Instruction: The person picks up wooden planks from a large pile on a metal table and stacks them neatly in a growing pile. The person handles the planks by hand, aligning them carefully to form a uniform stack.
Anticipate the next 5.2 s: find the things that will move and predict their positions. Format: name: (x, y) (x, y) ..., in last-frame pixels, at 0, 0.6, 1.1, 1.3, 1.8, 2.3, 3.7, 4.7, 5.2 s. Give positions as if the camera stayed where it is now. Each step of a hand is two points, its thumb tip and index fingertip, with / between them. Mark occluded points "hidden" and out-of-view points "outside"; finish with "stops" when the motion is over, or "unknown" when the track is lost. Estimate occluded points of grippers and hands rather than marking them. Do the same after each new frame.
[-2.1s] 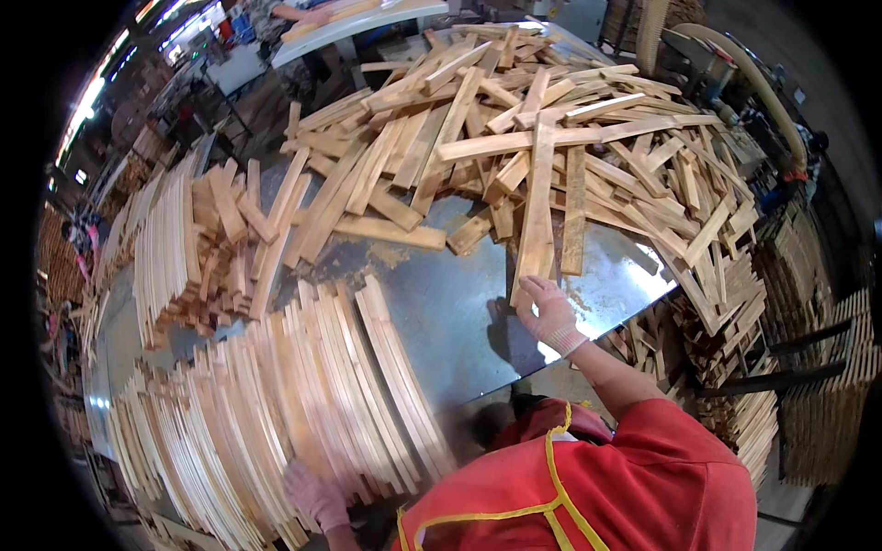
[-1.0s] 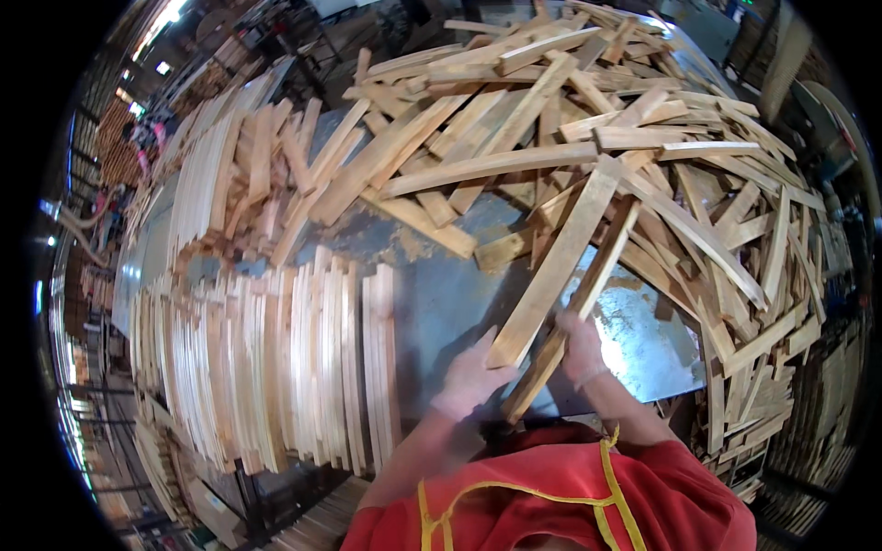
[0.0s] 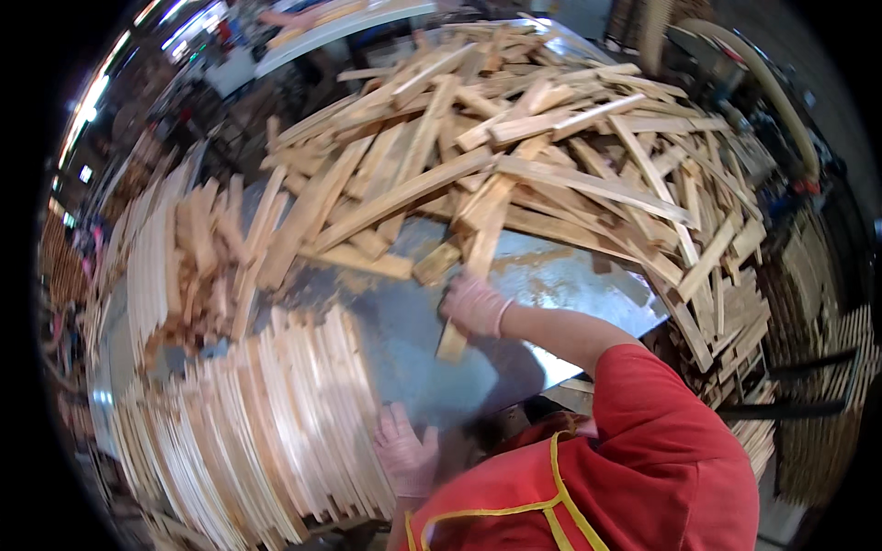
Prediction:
wide tan wooden plank: (478, 262) (464, 307) (408, 335) (381, 394) (350, 386) (350, 386) hidden hidden hidden
pale wooden plank: (593, 189) (602, 203) (487, 296) (415, 381) (383, 374) (379, 381) hidden hidden hidden
tan wooden plank: (572, 214) (573, 217) (446, 274) (394, 377) (370, 381) (364, 386) hidden hidden hidden
long pale wooden plank: (402, 197) (402, 197) (402, 197) (402, 197) (402, 197) (428, 227) (384, 387) hidden hidden
yellowish wooden plank: (358, 259) (358, 259) (358, 259) (358, 259) (358, 259) (358, 259) (338, 272) (393, 376) hidden
yellowish knotted plank: (437, 262) (437, 262) (437, 262) (437, 262) (437, 262) (437, 262) (437, 262) (437, 262) (473, 273)
light wooden plank: hidden (506, 191) (506, 191) (506, 191) (506, 191) (506, 191) (506, 191) (561, 192) (591, 173)
left hand: (430, 430)/(394, 407) (450, 421)/(417, 395) (454, 446)/(443, 428) (460, 464)/(440, 440) (421, 431)/(380, 412) (409, 427)/(384, 417) (408, 421)/(384, 395) (439, 379)/(413, 354) (465, 310)/(452, 275)
right hand: (461, 332)/(443, 320) (619, 227)/(617, 197) (484, 379)/(486, 337) (421, 419)/(426, 394) (391, 357)/(390, 343) (465, 223)/(451, 204) (383, 298)/(383, 275) (504, 239)/(512, 228) (581, 202)/(581, 186)

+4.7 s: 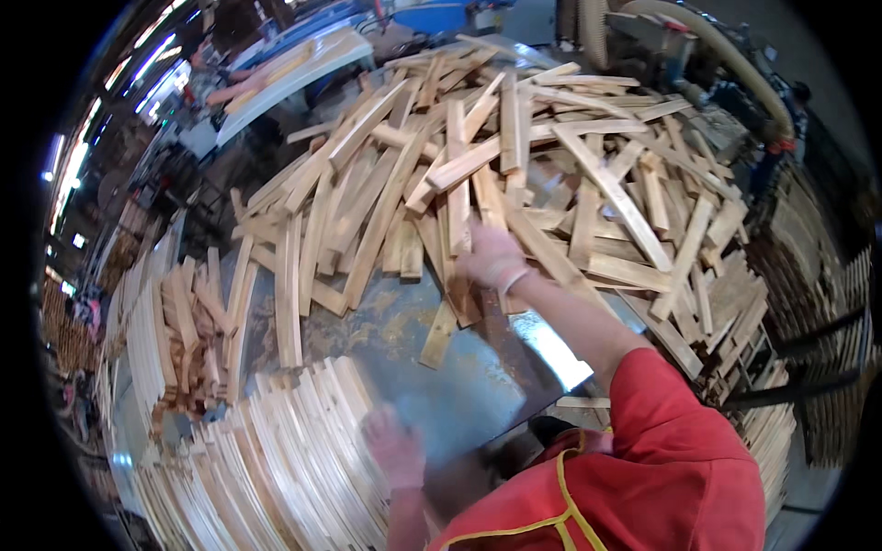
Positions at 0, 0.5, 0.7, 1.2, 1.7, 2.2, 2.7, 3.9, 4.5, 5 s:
yellowish knotted plank: (441, 331) (431, 318) (408, 372) (404, 433) (371, 431) hidden hidden hidden hidden hidden
light wooden plank: (493, 227) (526, 199) (562, 236) (423, 405) (385, 418) hidden hidden hidden hidden hidden
brownish wooden plank: (448, 269) (448, 269) (448, 269) (448, 269) (448, 269) (433, 274) (412, 376) (385, 428) hidden hidden
knotted wooden plank: (440, 248) (440, 248) (440, 248) (440, 248) (440, 248) (424, 230) (446, 376) (395, 418) hidden hidden
pinkish wooden plank: (458, 176) (458, 176) (458, 176) (458, 176) (458, 176) (451, 172) (500, 336) (406, 410) hidden hidden
long tan wooden plank: (551, 259) (551, 259) (551, 259) (551, 259) (551, 259) (551, 259) (551, 259) (551, 259) (536, 284) (531, 334)
tan wooden plank: hidden hidden hidden hidden hidden hidden (602, 215) (602, 215) (566, 263) (549, 316)
left hand: (414, 425)/(384, 405) (423, 359)/(407, 327) (392, 448)/(366, 420) (448, 512)/(439, 510) (447, 456)/(411, 440) (416, 249)/(426, 252) (450, 471)/(449, 451) (464, 385)/(461, 375) (509, 418)/(483, 398) (531, 439)/(498, 423)
right hand: (449, 285)/(457, 270) (532, 224)/(530, 207) (564, 242)/(554, 222) (444, 437)/(440, 415) (465, 270)/(472, 260) (446, 192)/(442, 193) (514, 417)/(504, 401) (521, 325)/(506, 317) (556, 334)/(570, 284) (540, 367)/(558, 314)

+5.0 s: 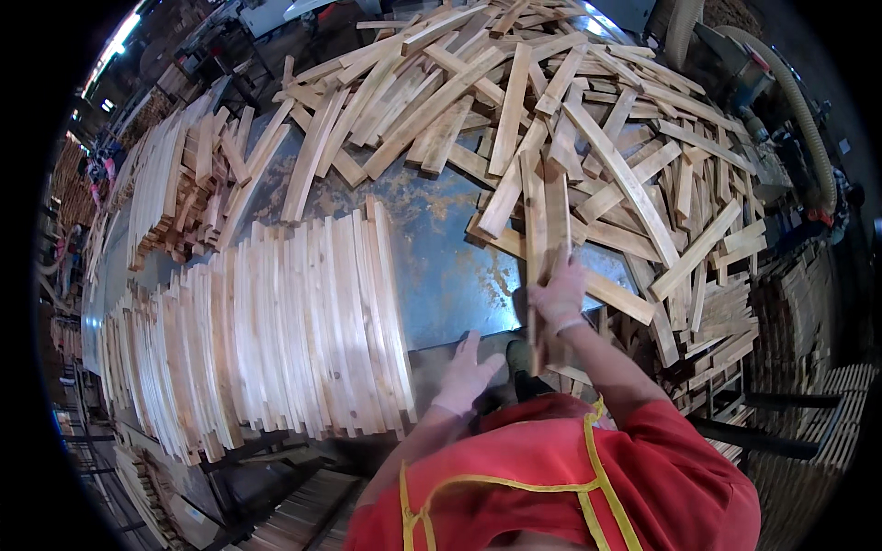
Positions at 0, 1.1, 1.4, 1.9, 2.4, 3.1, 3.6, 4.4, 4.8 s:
long tan wooden plank: (535, 255) (401, 302) (401, 302) hidden hidden hidden hidden hidden hidden
tan wooden plank: (558, 241) (413, 296) (413, 296) hidden hidden hidden hidden hidden hidden
yellowish wooden plank: (565, 271) (565, 271) (522, 260) (437, 306) (410, 273) (410, 273) hidden hidden hidden
brown-streaked wooden plank: hidden (326, 325) (326, 325) (317, 303) (377, 283) (204, 358) (187, 372) hidden hidden
bundle of aligned planks: hidden hidden hidden (370, 309) (370, 309) (370, 309) (384, 306) (394, 316) (366, 308)
left hand: (499, 357)/(472, 331) (367, 418)/(338, 422) (340, 424)/(350, 421) (311, 387)/(311, 380) (368, 381)/(339, 361) (214, 373)/(210, 368) (190, 425)/(175, 417) (361, 407)/(359, 398) (351, 401)/(312, 379)
right hand: (532, 290)/(566, 248) (522, 283)/(515, 246) (537, 293)/(541, 261) (423, 304)/(442, 304) (381, 324)/(371, 317) (413, 299)/(403, 259) (424, 336)/(445, 308) (445, 284)/(455, 266) (436, 288)/(437, 275)

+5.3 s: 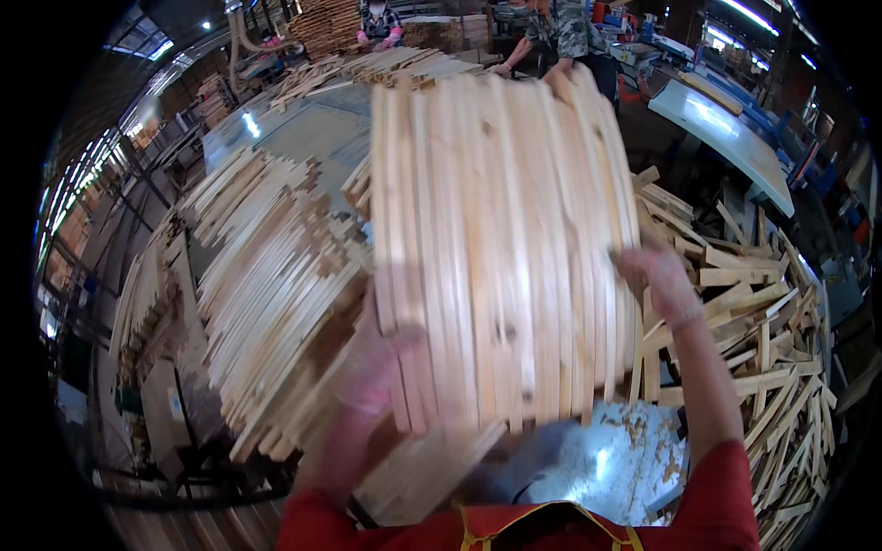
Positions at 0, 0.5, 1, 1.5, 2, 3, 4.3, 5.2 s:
bundle of aligned planks: (503, 255) (446, 160) (417, 130) stops
pale wooden plank: hidden hidden (735, 482) (643, 499) (527, 433) (537, 437) hidden hidden
long tan wooden plank: hidden hidden (712, 548) (712, 548) (642, 517) hidden hidden hidden
long knotted wooden plank: hidden hidden (722, 380) (722, 380) (722, 380) (722, 380) (529, 462) (582, 504)
tan wooden plank: hidden hidden (751, 432) (751, 432) (751, 432) (749, 428) (539, 460) (585, 509)
left hand: (422, 329)/(401, 275) (368, 177)/(364, 172) (554, 445)/(581, 411) (612, 515)/(610, 504) (478, 463)/(486, 431) (639, 414)/(656, 379) (474, 504)/(469, 471) (655, 535)/(651, 505)
right hand: (620, 259)/(614, 243) (575, 199)/(568, 187) (678, 505)/(708, 501) (650, 546)/(671, 538) (608, 547)/(638, 523) (718, 446)/(734, 446) (493, 492)/(500, 477) (660, 544)/(685, 514)

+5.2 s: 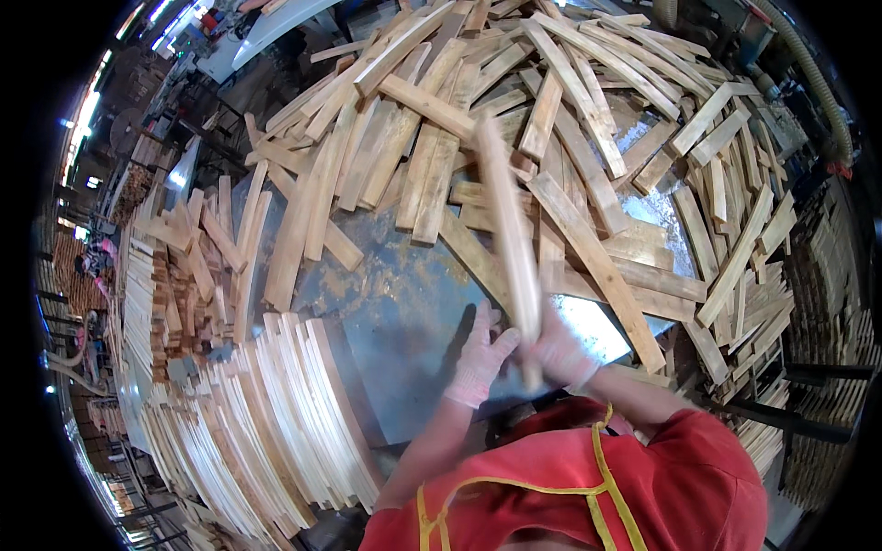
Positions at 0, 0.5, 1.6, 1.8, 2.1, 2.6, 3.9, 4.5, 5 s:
pinkish wooden plank: (510, 241) (365, 373) (350, 399) (350, 399) hidden hidden hidden hidden hidden
pair of pale planks: (595, 269) (563, 283) (403, 378) (402, 372) (369, 377) (392, 384) hidden hidden hidden
yellowish wooden plank: (475, 262) (475, 262) (475, 262) (475, 262) (475, 262) (454, 347) (422, 333) (397, 369) (403, 364)
reddish wooden plank: hidden hidden hidden hidden hidden (316, 412) (277, 398) (282, 382) (280, 423)
tan wooden plank: hidden hidden hidden hidden hidden hidden (373, 208) (373, 208) (406, 246)
left hand: (518, 334)/(491, 307) (398, 432)/(364, 417) (415, 452)/(397, 428) (399, 464)/(375, 441) (401, 466)/(365, 451) (355, 492)/(366, 485) (310, 473)/(315, 463) (299, 418)/(297, 422) (311, 490)/(283, 480)
right hand: (512, 347)/(528, 284) (560, 307)/(570, 266) (381, 397)/(391, 353) (377, 397)/(386, 354) (400, 354)/(403, 325) (457, 379)/(460, 357) (471, 418)/(481, 403) (378, 381)/(385, 350) (436, 288)/(437, 240)

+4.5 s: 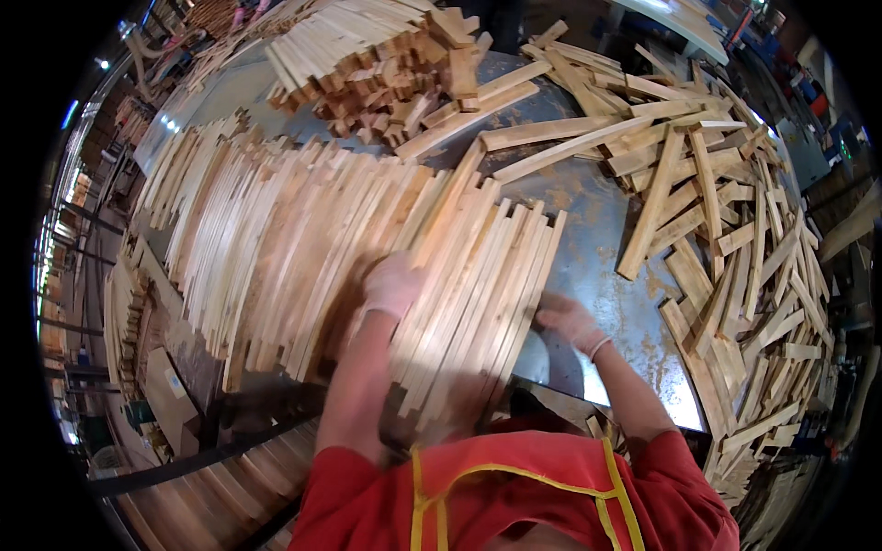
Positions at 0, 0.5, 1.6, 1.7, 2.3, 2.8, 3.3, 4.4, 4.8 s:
reddish wooden plank: (434, 227) (376, 256) (397, 260) (397, 260) hidden hidden hidden hidden hidden
tan wooden plank: (652, 202) (643, 241) (543, 310) (543, 310) (543, 310) hidden hidden hidden hidden
pinkish wooden plank: hidden (434, 269) (455, 274) (405, 296) (399, 264) hidden hidden hidden hidden
long pale wooden plank: hidden hidden (731, 276) (731, 276) (646, 289) (545, 308) (541, 305) hidden hidden
small bunch of tan planks: hidden hidden hidden hidden hidden (731, 304) (726, 286) (573, 312) (576, 312)
left hand: (418, 270)/(402, 272) (329, 341)/(310, 308) (441, 338)/(424, 305) (411, 333)/(389, 300) (467, 351)/(446, 315) (506, 395)/(496, 352) (644, 346)/(635, 312) (545, 413)/(539, 384) (541, 403)/(540, 360)
right hand: (538, 307)/(550, 290) (623, 283)/(646, 255) (613, 305)/(625, 276) (679, 269)/(699, 242) (637, 311)/(640, 301) (652, 309)/(659, 305) (706, 305)/(721, 303) (531, 394)/(542, 377) (681, 370)/(699, 340)

